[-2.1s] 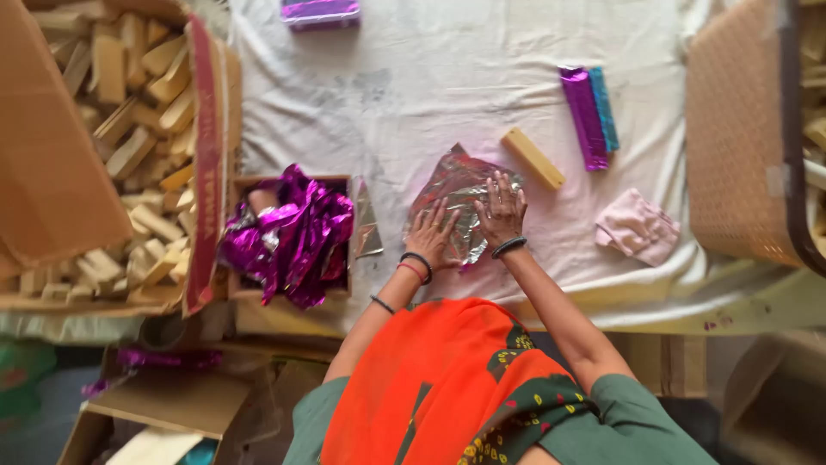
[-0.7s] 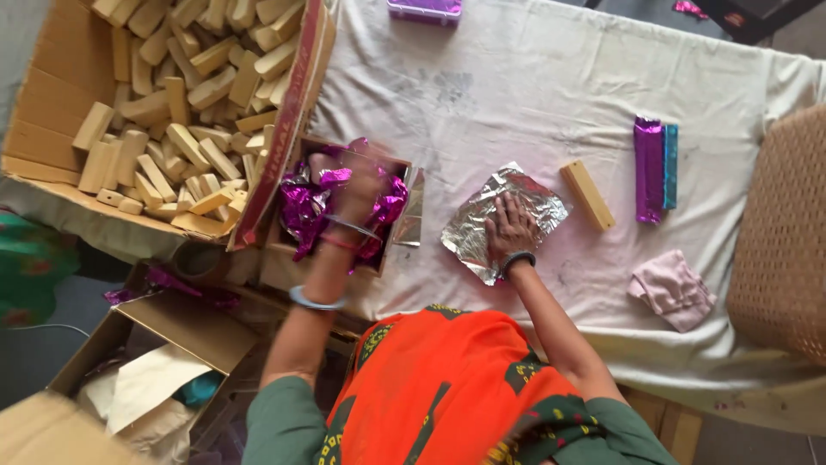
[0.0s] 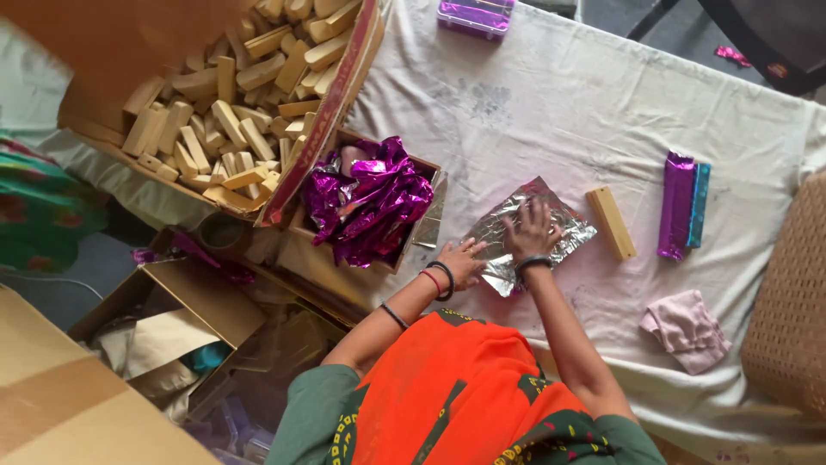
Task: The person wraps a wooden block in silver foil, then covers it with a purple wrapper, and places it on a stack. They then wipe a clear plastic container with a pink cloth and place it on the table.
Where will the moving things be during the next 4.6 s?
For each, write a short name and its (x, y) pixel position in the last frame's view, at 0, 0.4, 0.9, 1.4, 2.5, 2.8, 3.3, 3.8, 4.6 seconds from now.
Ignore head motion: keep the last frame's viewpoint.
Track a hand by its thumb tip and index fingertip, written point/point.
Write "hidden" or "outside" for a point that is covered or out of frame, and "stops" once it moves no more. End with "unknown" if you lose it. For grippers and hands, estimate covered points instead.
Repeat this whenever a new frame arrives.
purple and silver foil sheet: (527, 236) (524, 243) (529, 236) (532, 238) (534, 243) (532, 241) (546, 235) (547, 232) (537, 235)
pink cloth: (685, 331) (685, 331) (685, 331) (685, 331) (685, 331) (685, 331) (685, 331) (685, 331) (656, 271)
left hand: (474, 282)/(487, 258) (257, 112)/(195, 102) (140, 165)/(157, 176) (208, 78)/(155, 87) (275, 111)/(217, 82) (366, 139)/(353, 120) (519, 267)/(529, 230) (521, 270)/(533, 230) (513, 283)/(522, 237)
right hand: (505, 216)/(524, 199) (502, 228)/(515, 207) (507, 223)/(521, 201) (511, 224)/(525, 203) (515, 229)/(528, 210) (513, 227)/(525, 206) (531, 233)/(548, 207) (632, 215)/(660, 200) (652, 274)/(671, 267)

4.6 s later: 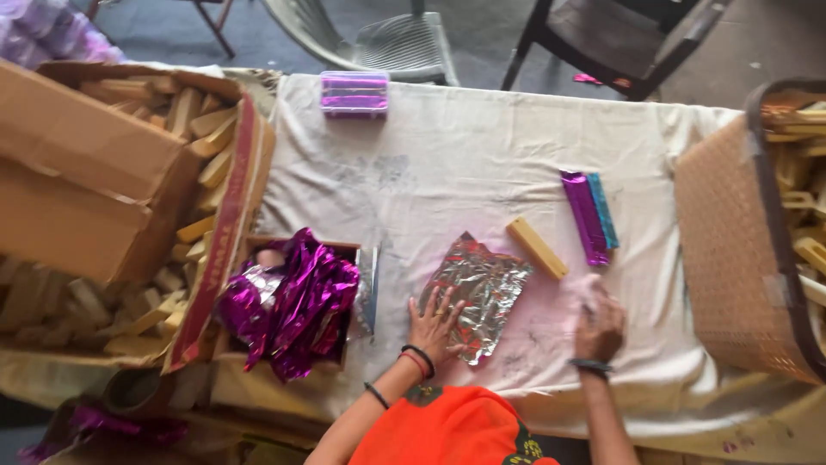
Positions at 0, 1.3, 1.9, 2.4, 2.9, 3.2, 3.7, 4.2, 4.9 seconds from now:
purple and silver foil sheet: (475, 294) (463, 301) (471, 288) (460, 301) (457, 298) (466, 299) (461, 303) (460, 313) (457, 313)
pink cloth: (587, 300) (484, 253) (468, 305) (477, 291) (472, 276) (469, 316) (498, 297) (472, 287) (510, 311)
left hand: (467, 348)/(462, 300) (450, 360)/(450, 313) (452, 279)/(453, 263) (450, 355)/(442, 306) (437, 332)/(430, 295) (454, 293)/(456, 273) (446, 354)/(437, 299) (444, 329)/(425, 291) (448, 336)/(443, 285)
right hand: (585, 303)/(598, 293) (481, 263)/(455, 242) (440, 349)/(434, 323) (453, 297)/(448, 285) (432, 291)/(430, 269) (437, 348)/(425, 330) (483, 295)/(468, 273) (439, 288)/(431, 274) (483, 301)/(476, 284)

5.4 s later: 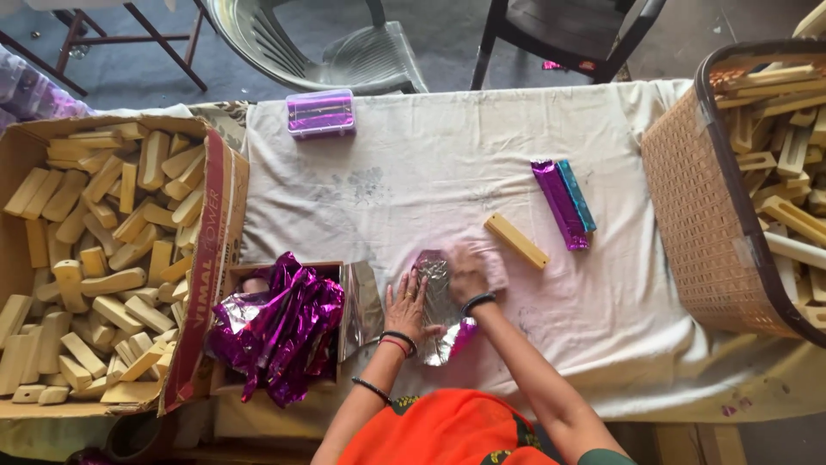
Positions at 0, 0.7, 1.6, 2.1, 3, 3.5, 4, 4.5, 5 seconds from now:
wooden block: (516, 240) (516, 240) (504, 227) (497, 228) (441, 262) (442, 261) (437, 266) stops
pink cloth: (479, 265) (535, 307) (625, 302) stops
left hand: (443, 332)/(423, 274) (426, 309)/(431, 281) (457, 346)/(446, 286) (453, 344)/(447, 285) (452, 344)/(445, 288) (452, 346)/(447, 288) (452, 345)/(451, 295) (449, 349)/(449, 301) (450, 349)/(450, 302)
right hand: (456, 264)/(447, 244) (528, 321)/(513, 311) (512, 242)/(513, 221) (503, 244)/(508, 225) (459, 266)/(453, 253) (455, 265)/(452, 255) (451, 270)/(447, 256) (440, 271)/(439, 255) (447, 277)/(441, 260)

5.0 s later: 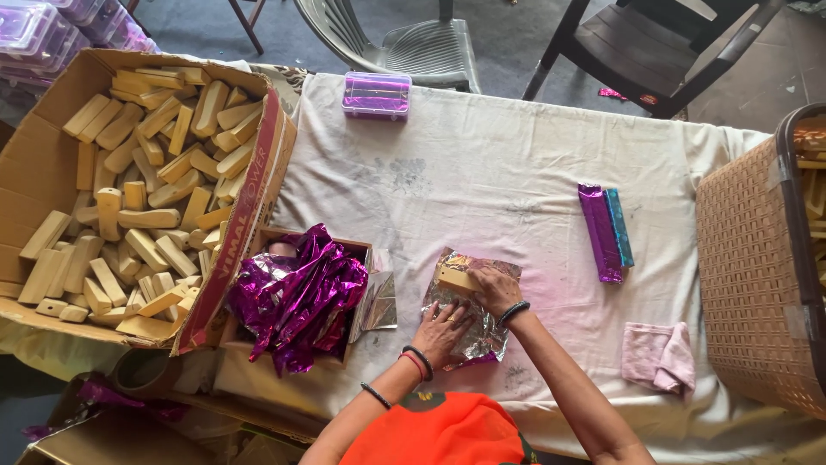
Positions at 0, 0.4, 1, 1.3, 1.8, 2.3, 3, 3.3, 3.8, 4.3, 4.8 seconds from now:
purple and silver foil sheet: (470, 310) (469, 308) (471, 320) (469, 328) (470, 324) (472, 321) (472, 321) (471, 320) (469, 318) (468, 314) (480, 292)
wooden block: (467, 282) (470, 285) (469, 285) (479, 291) (481, 294) (482, 293) (483, 294) (481, 293) (478, 290) (464, 291) (481, 273)
left hand: (465, 363)/(474, 316) (465, 364)/(474, 316) (472, 327)/(465, 302) (465, 297)/(474, 259) (463, 284)/(465, 280) (463, 283)/(465, 278) (461, 285)/(464, 279) (461, 284)/(463, 279) (459, 284)/(461, 280) (460, 307)/(460, 301) (478, 367)/(479, 348)
right hand: (474, 290)/(471, 271) (480, 265)/(485, 248) (490, 277)/(491, 277) (491, 283)/(494, 282) (500, 299)/(499, 293) (505, 274)/(507, 273) (503, 271)/(505, 272) (488, 285)/(493, 279) (483, 291)/(484, 279) (484, 302)/(483, 280) (499, 283)/(501, 265)

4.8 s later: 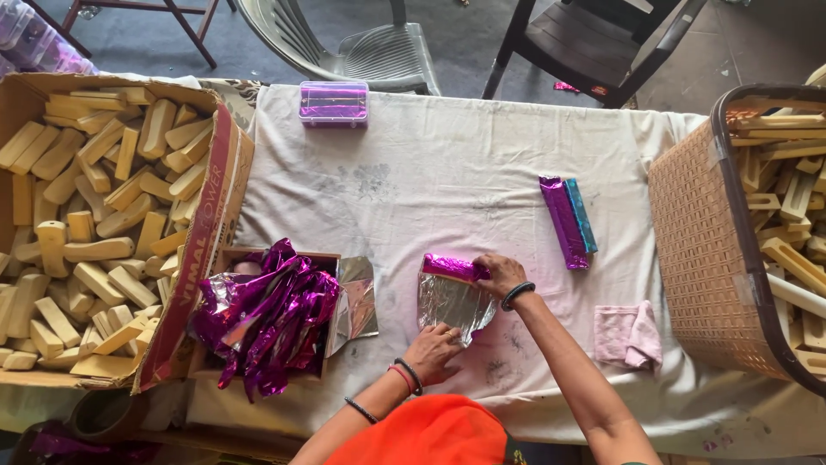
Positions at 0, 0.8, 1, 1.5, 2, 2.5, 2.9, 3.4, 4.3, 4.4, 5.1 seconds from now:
purple and silver foil sheet: (456, 294) (452, 290) (450, 296) (457, 298) (464, 273) (461, 273) (456, 274) (460, 285) (453, 282) (454, 282) (460, 284)
left hand: (461, 371)/(460, 351) (471, 333)/(458, 306) (486, 360)/(488, 337) (447, 275)/(445, 257) (432, 274)/(438, 256) (426, 263)/(432, 257) (426, 265)/(434, 255) (443, 284)/(447, 269) (397, 270)/(412, 274) (400, 271)/(408, 275) (449, 278)/(446, 260)
right hand: (474, 284)/(474, 265) (473, 282)/(472, 265) (473, 278)/(472, 265) (474, 283)/(472, 265) (486, 282)/(483, 258) (476, 248)/(474, 238) (467, 276)/(466, 257) (467, 277)/(464, 259) (467, 282)/(466, 262) (467, 284)/(466, 265) (473, 277)/(469, 262)

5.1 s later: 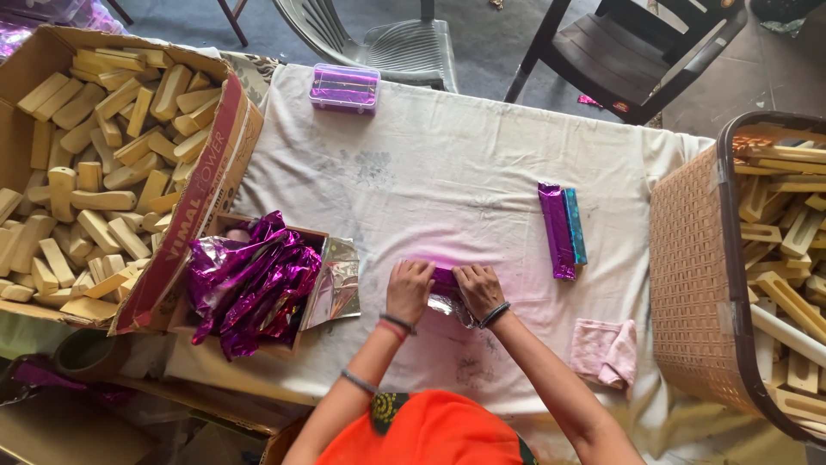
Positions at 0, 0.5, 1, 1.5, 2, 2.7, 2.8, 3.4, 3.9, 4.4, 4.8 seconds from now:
purple and silver foil sheet: (444, 288) (455, 282) (449, 283) (446, 286) (440, 290) (439, 290) (440, 291) (445, 298) (446, 301) stops
left hand: (434, 281)/(433, 262) (427, 283)/(432, 264) (427, 282)/(432, 262) (419, 278)/(430, 264) (451, 327)/(449, 307) (451, 346)/(448, 329) (446, 335)/(439, 331) (431, 294)/(435, 282) (428, 297)/(434, 286) (433, 301)/(431, 279) (428, 313)/(430, 292)
right hand: (458, 282)/(456, 268) (494, 287)/(491, 274) (455, 276)/(459, 267) (454, 284)/(456, 272) (455, 287)/(457, 272) (458, 295)/(464, 275) (458, 295)/(463, 275) (454, 303)/(459, 289) (460, 311)/(460, 290) (469, 310)/(464, 296) (462, 318)/(464, 295)

